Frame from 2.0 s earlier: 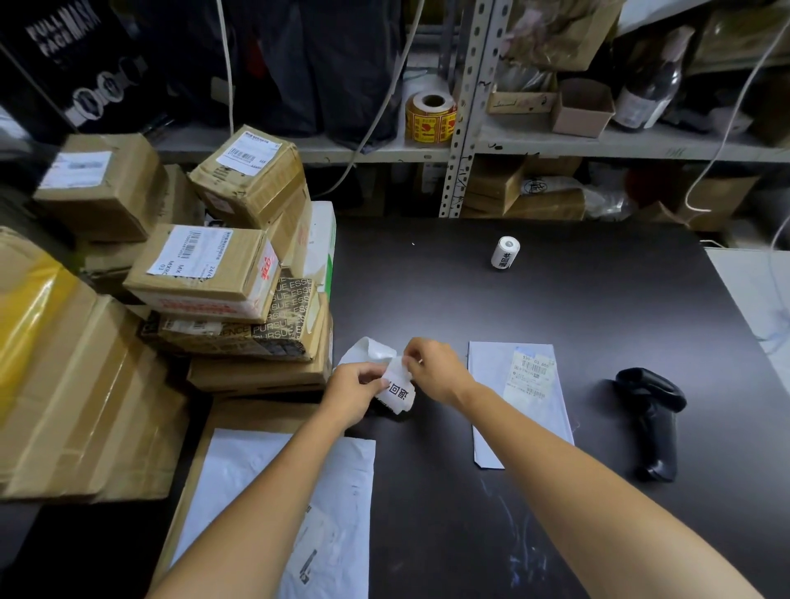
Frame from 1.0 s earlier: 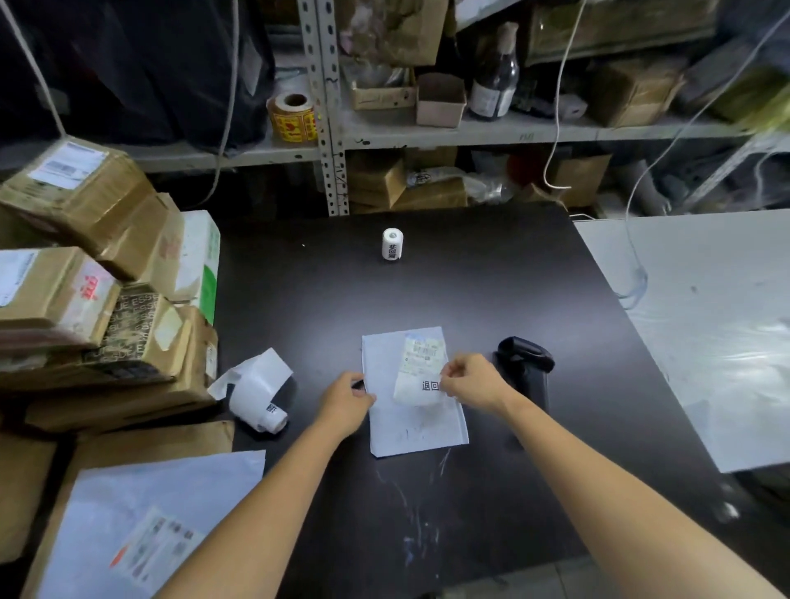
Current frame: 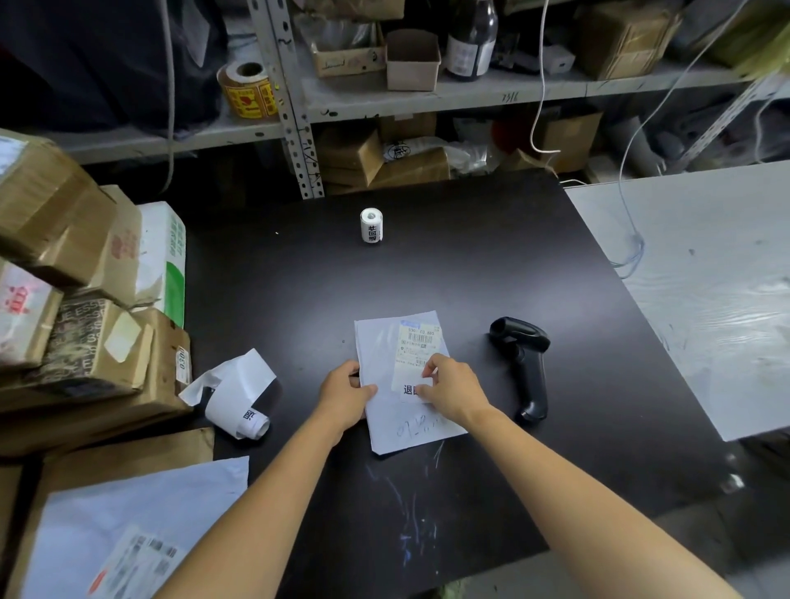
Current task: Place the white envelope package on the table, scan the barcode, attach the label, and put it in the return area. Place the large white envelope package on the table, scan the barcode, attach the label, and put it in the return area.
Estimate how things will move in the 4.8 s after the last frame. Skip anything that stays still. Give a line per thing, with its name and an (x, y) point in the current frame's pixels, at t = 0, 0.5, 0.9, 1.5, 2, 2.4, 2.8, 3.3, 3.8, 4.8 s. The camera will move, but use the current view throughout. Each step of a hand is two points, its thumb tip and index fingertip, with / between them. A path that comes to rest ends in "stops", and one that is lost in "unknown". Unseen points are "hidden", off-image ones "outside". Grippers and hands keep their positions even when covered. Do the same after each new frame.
small white envelope package: (410, 382) (398, 378) (353, 363) outside hidden hidden hidden outside outside hidden
white return label sticker: (415, 389) (402, 391) (361, 377) outside hidden hidden hidden outside outside hidden
left hand: (371, 388)/(372, 371) (353, 390)/(357, 368) (305, 381)/(303, 362) outside unknown
right hand: (420, 387)/(427, 377) (423, 379)/(442, 368) (392, 352)/(398, 344) outside unknown

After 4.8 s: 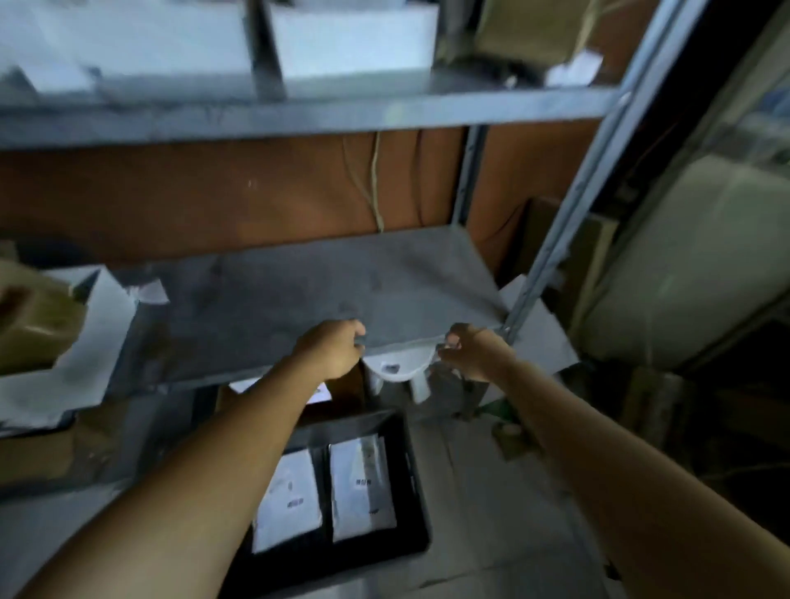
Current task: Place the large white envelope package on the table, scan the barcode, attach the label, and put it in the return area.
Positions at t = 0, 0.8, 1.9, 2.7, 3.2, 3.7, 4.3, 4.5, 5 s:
left hand: (363, 345)/(362, 331) outside outside outside outside outside outside outside outside

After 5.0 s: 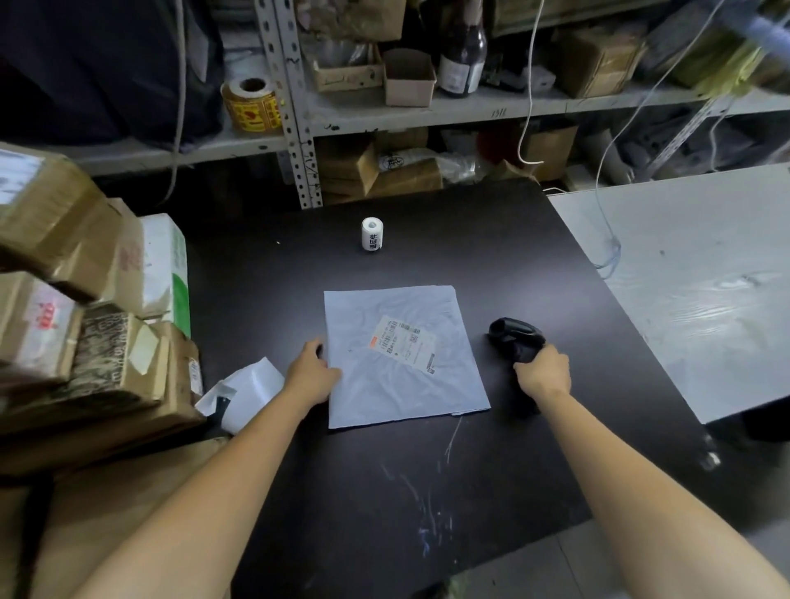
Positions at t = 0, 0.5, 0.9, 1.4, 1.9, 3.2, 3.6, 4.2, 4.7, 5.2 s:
black barcode scanner: (521, 348) (500, 333) (459, 323) (459, 313) (478, 307) (531, 349) stops
label roll with loose backing strip: (248, 395) (248, 395) (248, 395) (248, 395) (248, 395) (258, 408) (256, 409) (289, 379) (287, 369) (281, 377)
left hand: (338, 373)/(325, 342) (339, 392)/(321, 370) (342, 383)/(339, 367) (345, 369)/(340, 352) (341, 372)/(337, 354) (231, 417)/(239, 398) (230, 446)/(219, 426) (278, 398)/(273, 391) (275, 369)/(278, 363) (276, 372)/(283, 365)
right hand: (519, 367)/(540, 357) (500, 348)/(500, 332) (455, 338)/(460, 336) (456, 328)/(463, 327) (465, 313)/(472, 306) (381, 355)/(383, 350) (262, 406)/(292, 418) (305, 327)/(309, 333) (284, 353)/(284, 357) (273, 364)/(278, 366)

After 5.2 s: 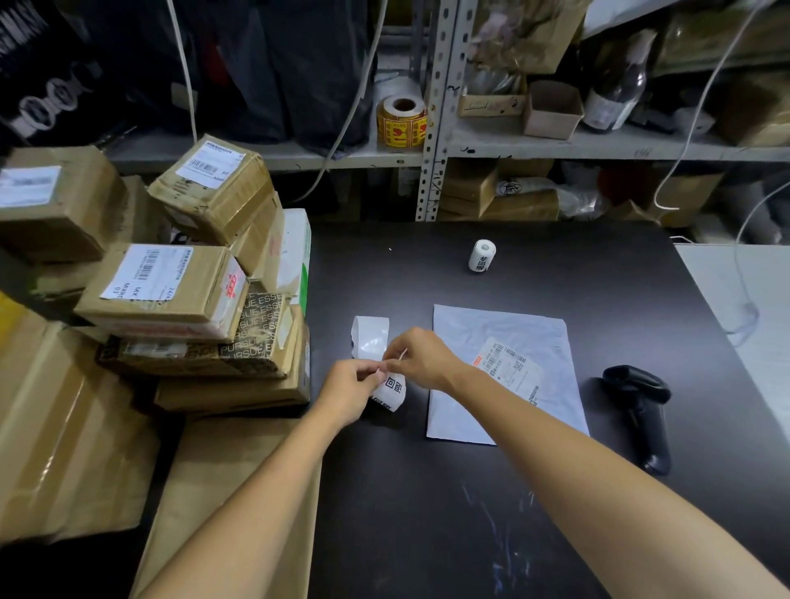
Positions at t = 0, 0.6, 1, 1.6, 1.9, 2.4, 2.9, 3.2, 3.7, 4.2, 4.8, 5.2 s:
label roll with loose backing strip: (383, 377) (383, 380) (375, 392) (370, 399) (371, 400) (368, 402) (392, 406) (375, 402) (422, 398) stops
white return label sticker: (391, 385) (392, 386) (386, 390) (380, 391) (383, 387) (374, 390) (397, 392) (417, 354) (515, 371) (541, 396) (542, 413) (539, 416)
left hand: (383, 371)/(388, 366) (385, 376)/(385, 372) (379, 380)/(380, 373) (378, 377)/(381, 373) (378, 373)/(380, 365) (365, 381)/(368, 372) (386, 381)/(389, 373) (362, 387)/(362, 379) (432, 376)/(431, 357) (450, 403)/(444, 375) stops
right hand: (382, 364)/(385, 367) (385, 368)/(385, 368) (391, 362)/(389, 368) (382, 367)/(382, 372) (392, 361)/(387, 368) (427, 343)/(408, 339) (393, 370)/(397, 373) (435, 345)/(423, 340) (534, 359)/(542, 376) (547, 399)/(556, 396) (548, 415)/(551, 407) (540, 417)/(552, 410)

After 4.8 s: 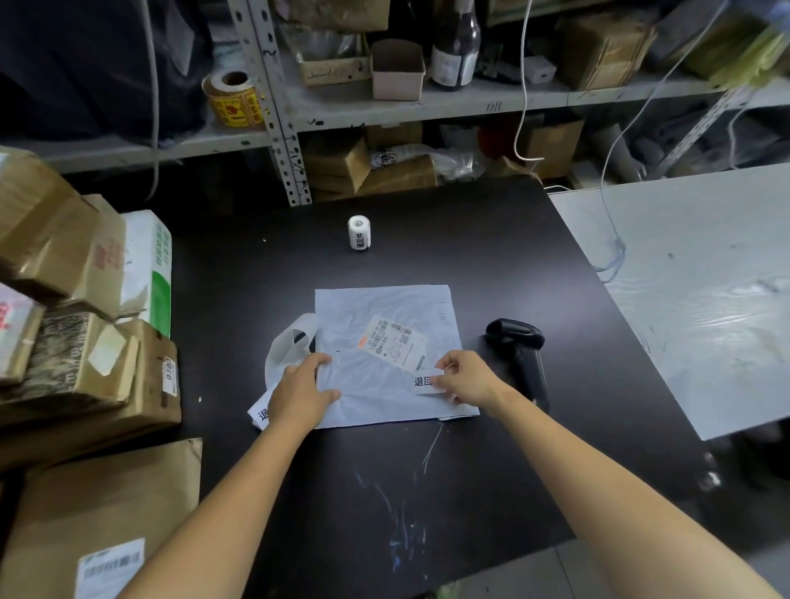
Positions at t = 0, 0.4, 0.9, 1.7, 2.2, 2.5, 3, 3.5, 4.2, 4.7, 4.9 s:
large white envelope package: (390, 354) (390, 354) (392, 355) (371, 305) outside hidden hidden hidden outside outside outside
white return label sticker: (428, 382) (427, 385) (429, 385) (418, 335) (178, 486) outside hidden hidden outside outside outside
left hand: (338, 390)/(329, 359) (337, 388)/(328, 359) (338, 388)/(329, 358) (299, 345)/(276, 301) outside unknown
right hand: (434, 382)/(438, 373) (428, 385)/(439, 376) (445, 376)/(464, 357) (426, 309)/(439, 293) (171, 446)/(184, 389) outside unknown

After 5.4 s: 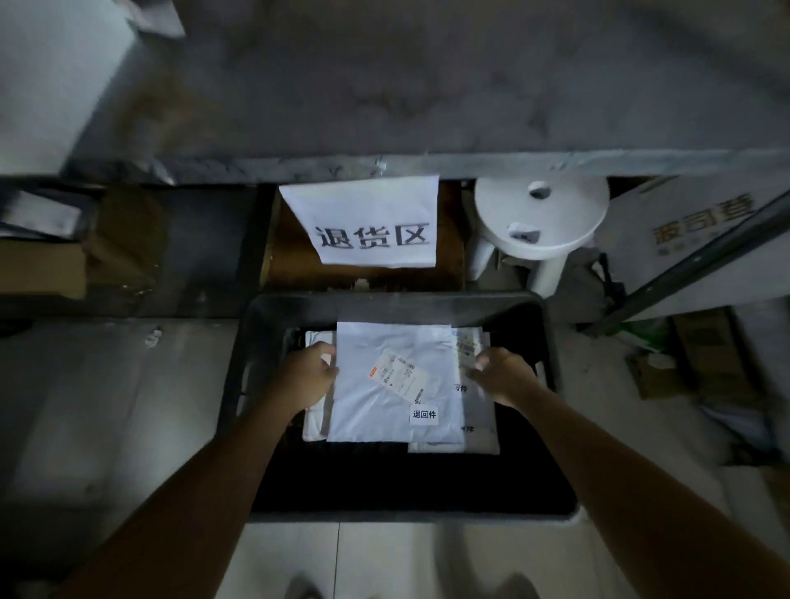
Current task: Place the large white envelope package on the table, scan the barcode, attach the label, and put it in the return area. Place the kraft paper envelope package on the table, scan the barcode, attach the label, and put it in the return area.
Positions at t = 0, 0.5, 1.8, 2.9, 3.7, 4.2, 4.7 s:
left hand: (336, 367)/(335, 354) outside unknown
right hand: (466, 370)/(479, 364) outside unknown

